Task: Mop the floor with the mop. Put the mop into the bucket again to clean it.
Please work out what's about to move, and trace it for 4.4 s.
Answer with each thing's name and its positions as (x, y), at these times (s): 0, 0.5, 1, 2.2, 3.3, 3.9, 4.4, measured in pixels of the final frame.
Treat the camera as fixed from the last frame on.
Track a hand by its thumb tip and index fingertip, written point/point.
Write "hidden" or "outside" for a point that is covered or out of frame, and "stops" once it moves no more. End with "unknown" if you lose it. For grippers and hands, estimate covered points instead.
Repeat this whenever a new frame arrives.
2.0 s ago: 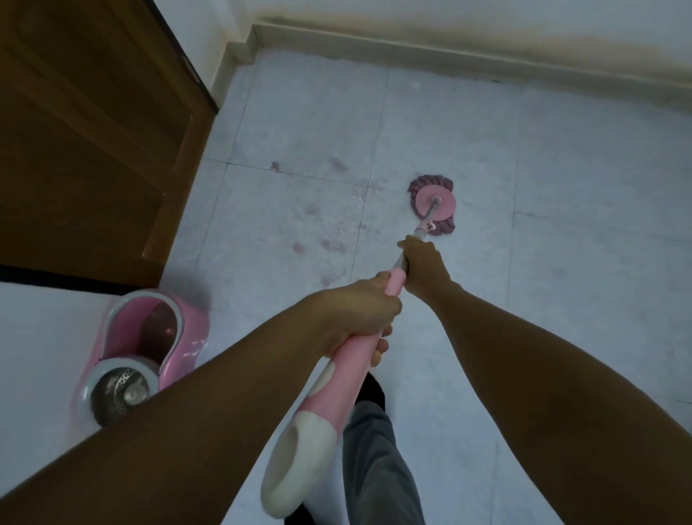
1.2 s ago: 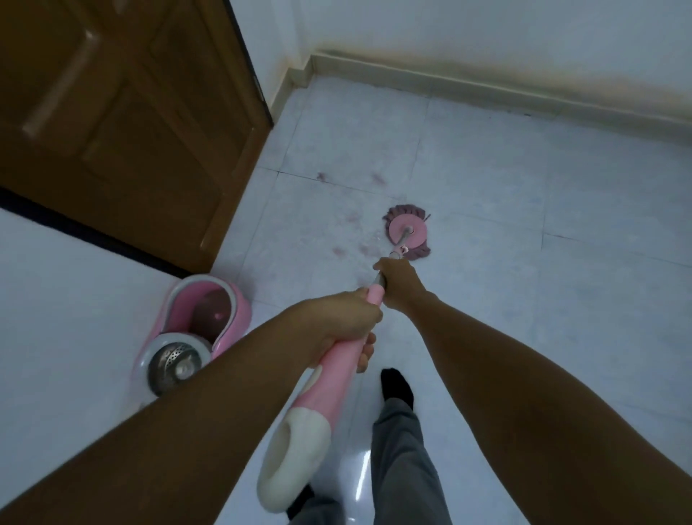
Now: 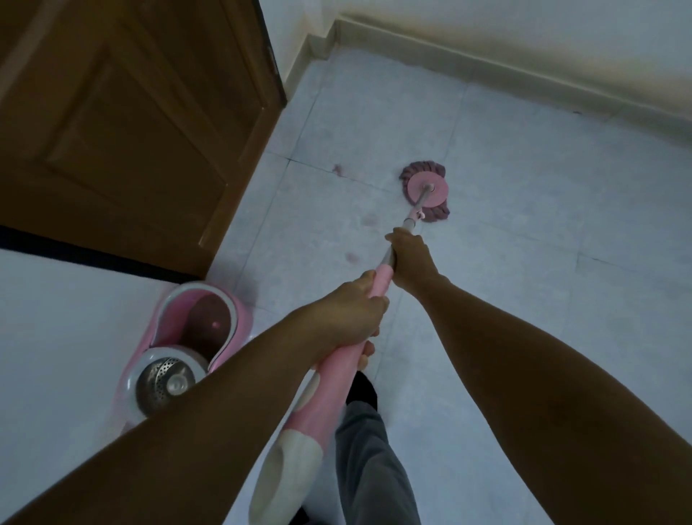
pink spin mop: (389, 258) (332, 219) (279, 402) (404, 264) outside outside hidden
left hand: (385, 293)/(381, 269) (330, 245)/(322, 227) (256, 502)/(263, 498) (408, 307)/(402, 281) outside outside/(137, 470) unknown
right hand: (393, 265)/(390, 248) (340, 223)/(331, 207) (294, 379)/(290, 355) (409, 266)/(404, 250) outside (328, 466)/(334, 416) (286, 426)/(285, 354)

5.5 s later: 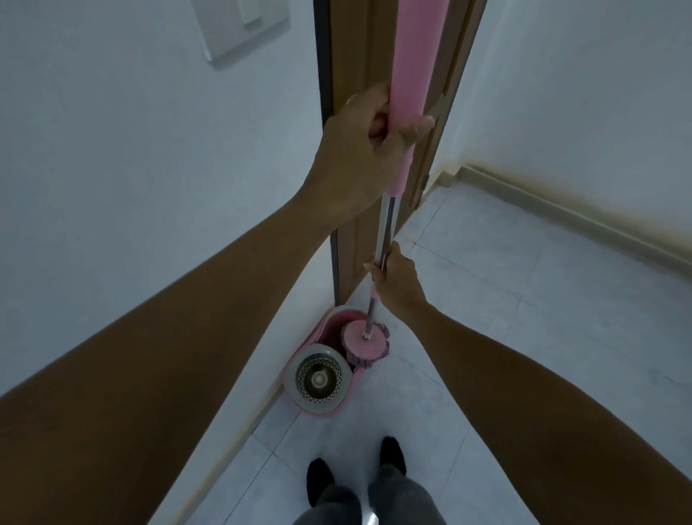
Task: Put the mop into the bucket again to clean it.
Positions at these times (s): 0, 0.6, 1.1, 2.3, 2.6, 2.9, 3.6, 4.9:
pink spin mop: (387, 222) (370, 218) (359, 245) (360, 252) (352, 253) (344, 246) (366, 218) (234, 292)
left hand: (424, 120)/(403, 94) (399, 140)/(382, 118) (378, 189)/(368, 179) (374, 194)/(362, 188) (363, 178)/(350, 170) (353, 152)/(338, 144) (384, 132)/(383, 103) (157, 148)/(173, 87)
right hand: (367, 262)/(378, 257) (355, 256)/(359, 255) (346, 262)/(349, 260) (350, 263)/(352, 261) (343, 265)/(346, 264) (337, 258)/(343, 259) (360, 236)/(357, 230) (261, 295)/(262, 282)

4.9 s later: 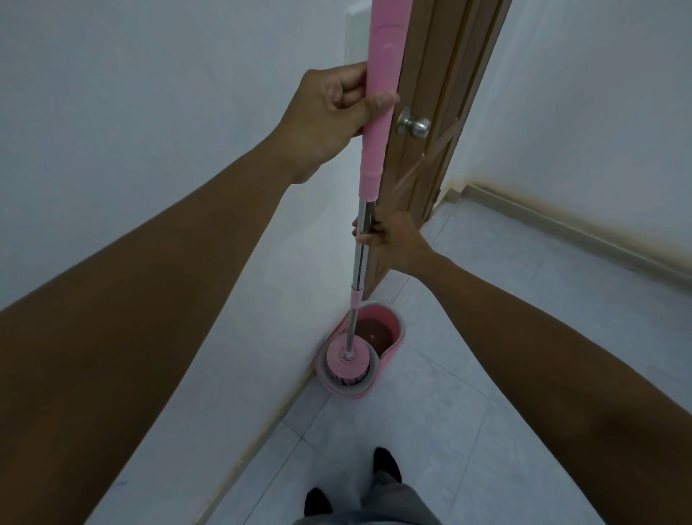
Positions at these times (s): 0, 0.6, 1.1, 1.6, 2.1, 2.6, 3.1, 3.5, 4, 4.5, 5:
pink spin mop: (364, 217) (359, 218) (356, 236) (355, 251) (367, 226) (379, 242) (369, 274) (379, 243) (391, 213) (379, 235) (368, 272)
left hand: (385, 100)/(381, 74) (373, 117)/(370, 94) (371, 149)/(367, 125) (370, 172)/(373, 154) (385, 151)/(385, 143) (400, 181)/(399, 177) (389, 232)/(386, 223) (406, 183)/(406, 174) (418, 134)/(424, 131) (401, 169)/(400, 168) (386, 225)/(384, 221)
right hand: (363, 234)/(361, 227) (358, 237)/(356, 228) (357, 252)/(352, 247) (353, 266)/(353, 262) (365, 243)/(362, 241) (375, 259)/(374, 257) (362, 285)/(363, 291) (372, 255)/(374, 252) (385, 231)/(382, 226) (376, 249)/(374, 248) (364, 285)/(362, 284)

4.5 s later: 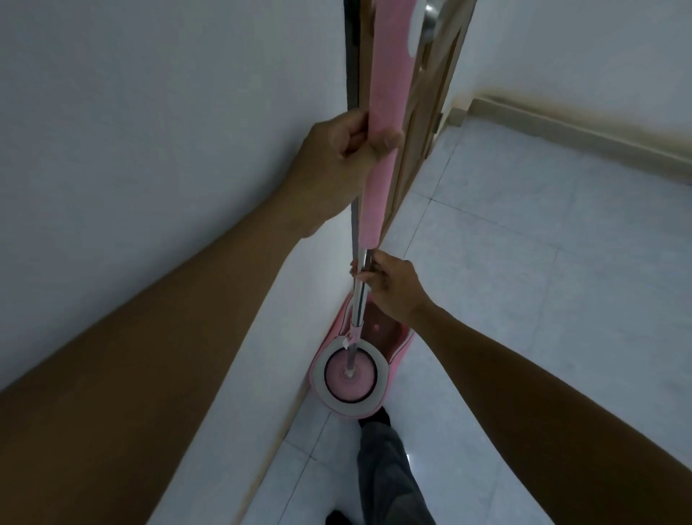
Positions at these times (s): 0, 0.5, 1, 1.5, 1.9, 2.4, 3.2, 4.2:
pink spin mop: (365, 260) (356, 308) (359, 262) (364, 253) (361, 279) (351, 322) (356, 226) (358, 254)
left hand: (394, 133)/(389, 123) (375, 241)/(371, 225) (395, 116)/(376, 98) (406, 103)/(398, 77) (392, 177)/(384, 162) (364, 273)/(361, 253) (386, 108)/(372, 86) (395, 146)/(375, 122)
right hand: (364, 268)/(360, 266) (354, 313)/(350, 310) (357, 267)/(355, 260) (361, 264)/(360, 257) (358, 285)/(355, 282) (348, 327)/(348, 320) (361, 253)/(346, 216) (365, 351)/(360, 330)

